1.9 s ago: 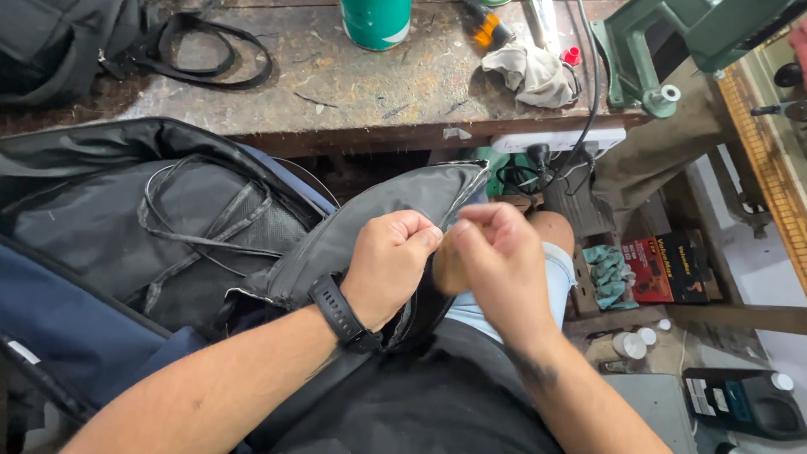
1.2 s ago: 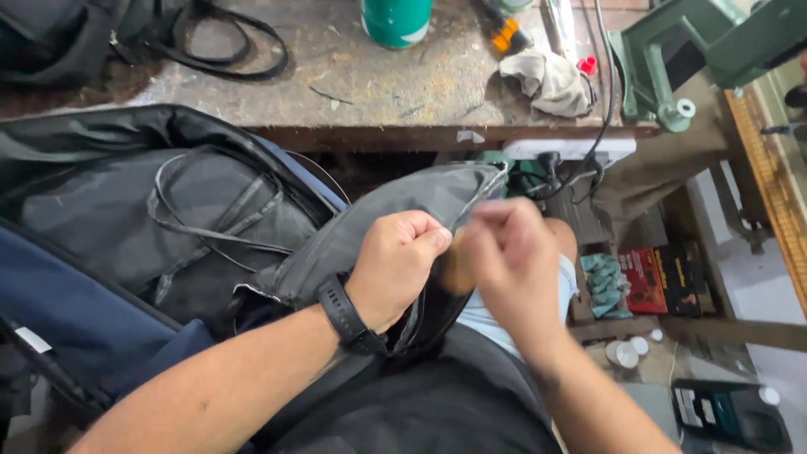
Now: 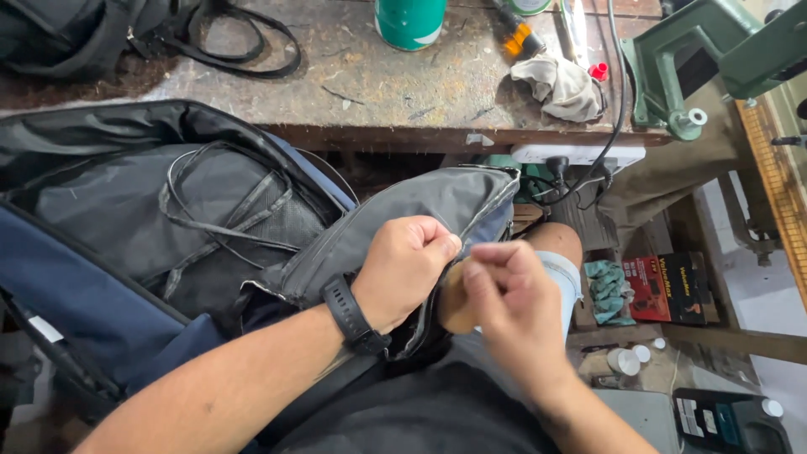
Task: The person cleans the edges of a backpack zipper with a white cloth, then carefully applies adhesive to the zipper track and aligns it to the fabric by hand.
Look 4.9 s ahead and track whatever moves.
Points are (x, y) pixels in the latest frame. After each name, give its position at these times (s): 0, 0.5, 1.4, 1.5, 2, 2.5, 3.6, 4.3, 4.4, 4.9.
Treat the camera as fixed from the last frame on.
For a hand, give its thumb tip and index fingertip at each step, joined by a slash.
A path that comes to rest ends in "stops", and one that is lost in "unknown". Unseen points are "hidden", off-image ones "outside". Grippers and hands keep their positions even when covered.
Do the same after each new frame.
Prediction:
navy and black backpack: (248, 265) (251, 265) (249, 267) (249, 263) (249, 265) (250, 262) (193, 290) (189, 288) (183, 287) (196, 266)
tan oval rubber piece: (456, 300) (446, 305) (470, 262) (441, 300) (442, 301) (430, 319) (498, 319) hidden hidden hidden
left hand: (453, 238)/(456, 254) (454, 242)/(454, 260) (449, 241)/(455, 255) (446, 236)/(452, 248) (445, 238)/(452, 250) (450, 237)/(440, 257) (307, 286)/(318, 282) (323, 284)/(322, 251) (316, 282)/(316, 248) (330, 293)/(353, 242)
right hand: (477, 265)/(476, 252) (463, 272)/(462, 268) (490, 227)/(487, 218) (456, 266)/(454, 260) (460, 264)/(458, 258) (447, 282)/(447, 280) (514, 287)/(513, 258) (380, 366)/(368, 277) (371, 344)/(363, 274) (381, 273)/(382, 264)

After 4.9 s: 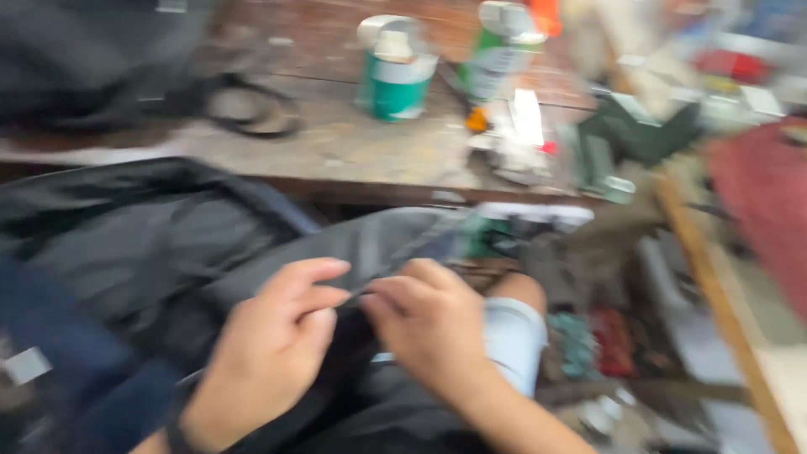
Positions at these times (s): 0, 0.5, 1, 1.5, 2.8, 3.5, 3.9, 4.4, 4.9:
navy and black backpack: (208, 284) (335, 268) (367, 231) (317, 219) (205, 286) (207, 293) stops
white cloth: (514, 156) (514, 156) (514, 156) (607, 143) (399, 267) (396, 286) (444, 249) (402, 254) (376, 298)
left hand: (322, 314)/(344, 270) (333, 274)/(343, 273) (475, 309)/(475, 308) (407, 276)/(411, 275) (358, 289)/(387, 280) (353, 290)/(378, 278) stops
right hand: (367, 296)/(369, 289) (434, 211)/(438, 211) (441, 132)/(449, 116) (608, 173)/(615, 158) (405, 280)/(380, 276) (414, 277)/(390, 271) (453, 256)/(457, 240) (416, 277)/(391, 276) (413, 289)/(381, 288)

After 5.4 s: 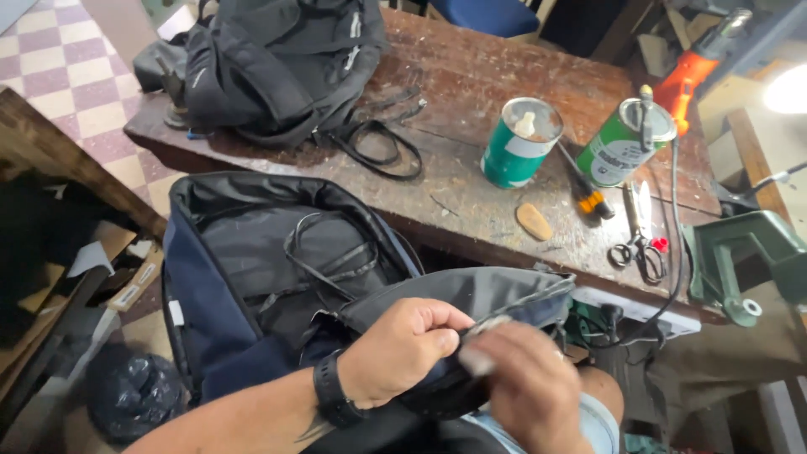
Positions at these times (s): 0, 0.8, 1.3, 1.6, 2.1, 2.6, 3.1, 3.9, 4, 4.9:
navy and black backpack: (328, 303) (348, 295) (356, 297) (350, 295) (347, 299) (355, 302) (351, 298) (349, 304) (346, 300) (342, 300)
white cloth: (479, 346) (507, 345) (583, 323) (534, 321) (514, 324) (491, 343) (491, 351) (517, 328) (487, 353) (597, 333)
left hand: (455, 343)/(482, 341) (454, 342)/(473, 336) (448, 330)/(468, 326) (452, 333)/(471, 329) (449, 366)/(435, 363) (449, 369)/(492, 364) (452, 371)/(505, 352) (452, 374)/(502, 354) (452, 374)/(503, 351) (436, 366)/(489, 344)
right hand: (501, 362)/(472, 352) (509, 355)/(489, 343) (578, 332)/(576, 318) (531, 335)/(542, 324) (516, 337)/(513, 330) (515, 355)/(490, 342) (516, 370)/(490, 356) (516, 349)/(501, 342) (504, 373)/(487, 356) (609, 330)/(608, 317)

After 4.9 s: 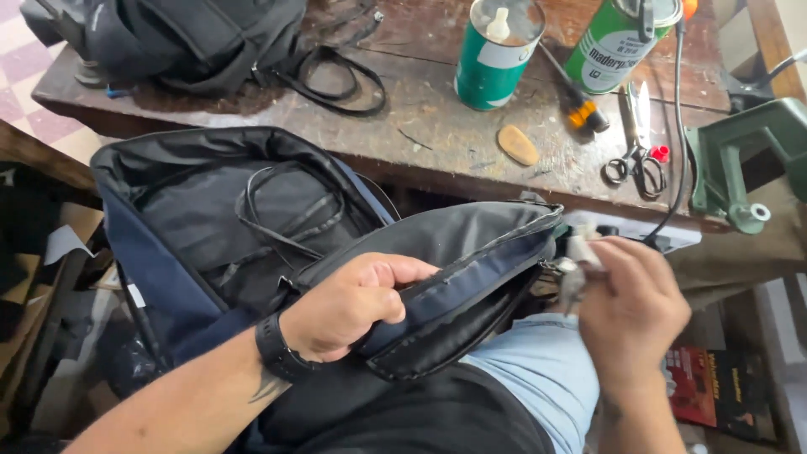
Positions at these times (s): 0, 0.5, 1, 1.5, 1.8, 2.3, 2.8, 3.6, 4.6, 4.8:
navy and black backpack: (284, 267) (276, 259) (273, 248) (264, 265) (270, 266) (267, 263) (266, 267) (270, 273) stops
white cloth: (576, 261) (581, 145) (595, 156) (608, 167) stops
left hand: (399, 323)/(457, 291) (397, 323)/(461, 291) (401, 305)/(458, 279) (401, 323)/(460, 298) (413, 327)/(472, 303) (414, 320)/(469, 284) (421, 319)/(468, 284) (417, 316)/(462, 283) (415, 319)/(463, 284) (409, 320)/(460, 286)
right hand: (590, 255)/(588, 242) (567, 154)/(587, 142) (536, 157)/(543, 142) (467, 299)/(449, 299) (479, 325)/(447, 300) (466, 300)/(447, 292) (482, 303)/(458, 287) (494, 298)/(467, 277) (502, 299)/(470, 294) (558, 258)/(531, 249)

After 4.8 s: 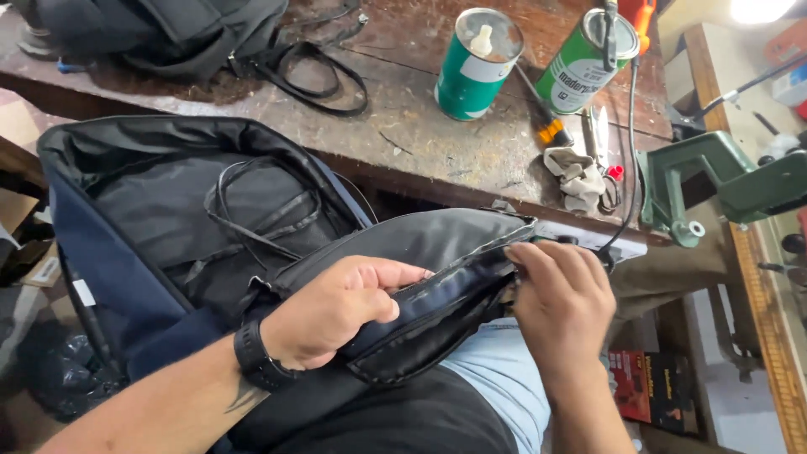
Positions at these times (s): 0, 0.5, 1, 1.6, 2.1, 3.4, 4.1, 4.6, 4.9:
navy and black backpack: (258, 269) (269, 271) (275, 277) (283, 294) (269, 299) (273, 290) (294, 292) (285, 291) (280, 278)
left hand: (396, 316)/(445, 283) (397, 316)/(444, 283) (371, 318)/(420, 278) (298, 262)/(319, 214) (378, 190)/(362, 207) (354, 218)/(381, 228) (368, 202)/(364, 207) (294, 212)/(313, 175) (322, 187)/(335, 190)
right hand: (537, 258)/(514, 249) (450, 290)/(451, 285) (551, 261)/(556, 277) (508, 185)/(501, 181) (511, 177)/(506, 176) (511, 195)/(508, 193) (525, 213)/(522, 214) (576, 175)/(567, 179) (587, 177)/(573, 174)

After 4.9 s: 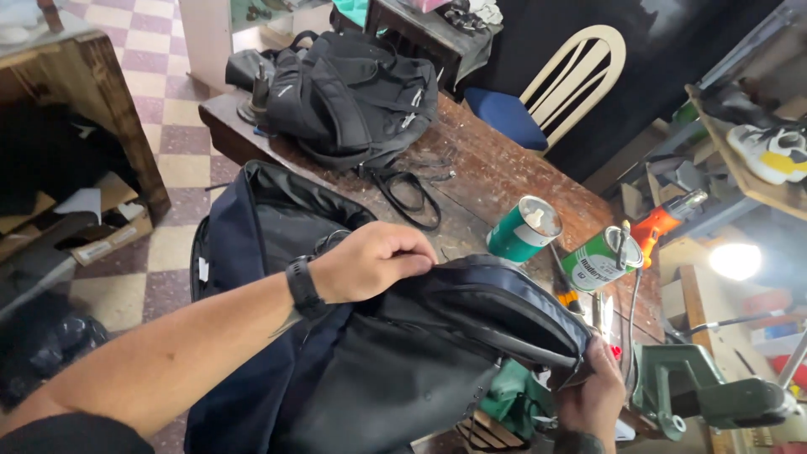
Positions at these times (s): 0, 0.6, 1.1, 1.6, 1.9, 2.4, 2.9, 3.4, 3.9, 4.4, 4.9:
navy and black backpack: (347, 322) (343, 312) (332, 314) (349, 296) (346, 294) (343, 301) (345, 280) (365, 254) stops
tan oval rubber piece: hidden hidden hidden hidden hidden hidden (509, 274) (512, 293) stops
white cloth: (579, 343) (579, 343) (579, 343) (579, 343) (579, 343) (579, 343) (579, 343) (576, 326) (586, 360) (557, 351) (560, 360)
left hand: (430, 264)/(434, 270) (491, 274)/(477, 283) (431, 282)/(437, 236) (413, 255)/(409, 263) (406, 255)/(413, 260) (367, 290)/(382, 278) (348, 265)/(337, 279) (459, 251)/(467, 202) (595, 323)/(581, 306) (576, 331)/(574, 337) (571, 323)/(567, 323)
right hand: (594, 338)/(584, 332) (595, 337)/(591, 331) (545, 254)/(545, 253) (500, 165)/(501, 169) (478, 165)/(477, 160) (466, 175)/(468, 183) (524, 265)/(528, 281) (582, 333)/(587, 327) (617, 363)/(611, 342) (608, 365)/(604, 347) (596, 382)/(578, 366)

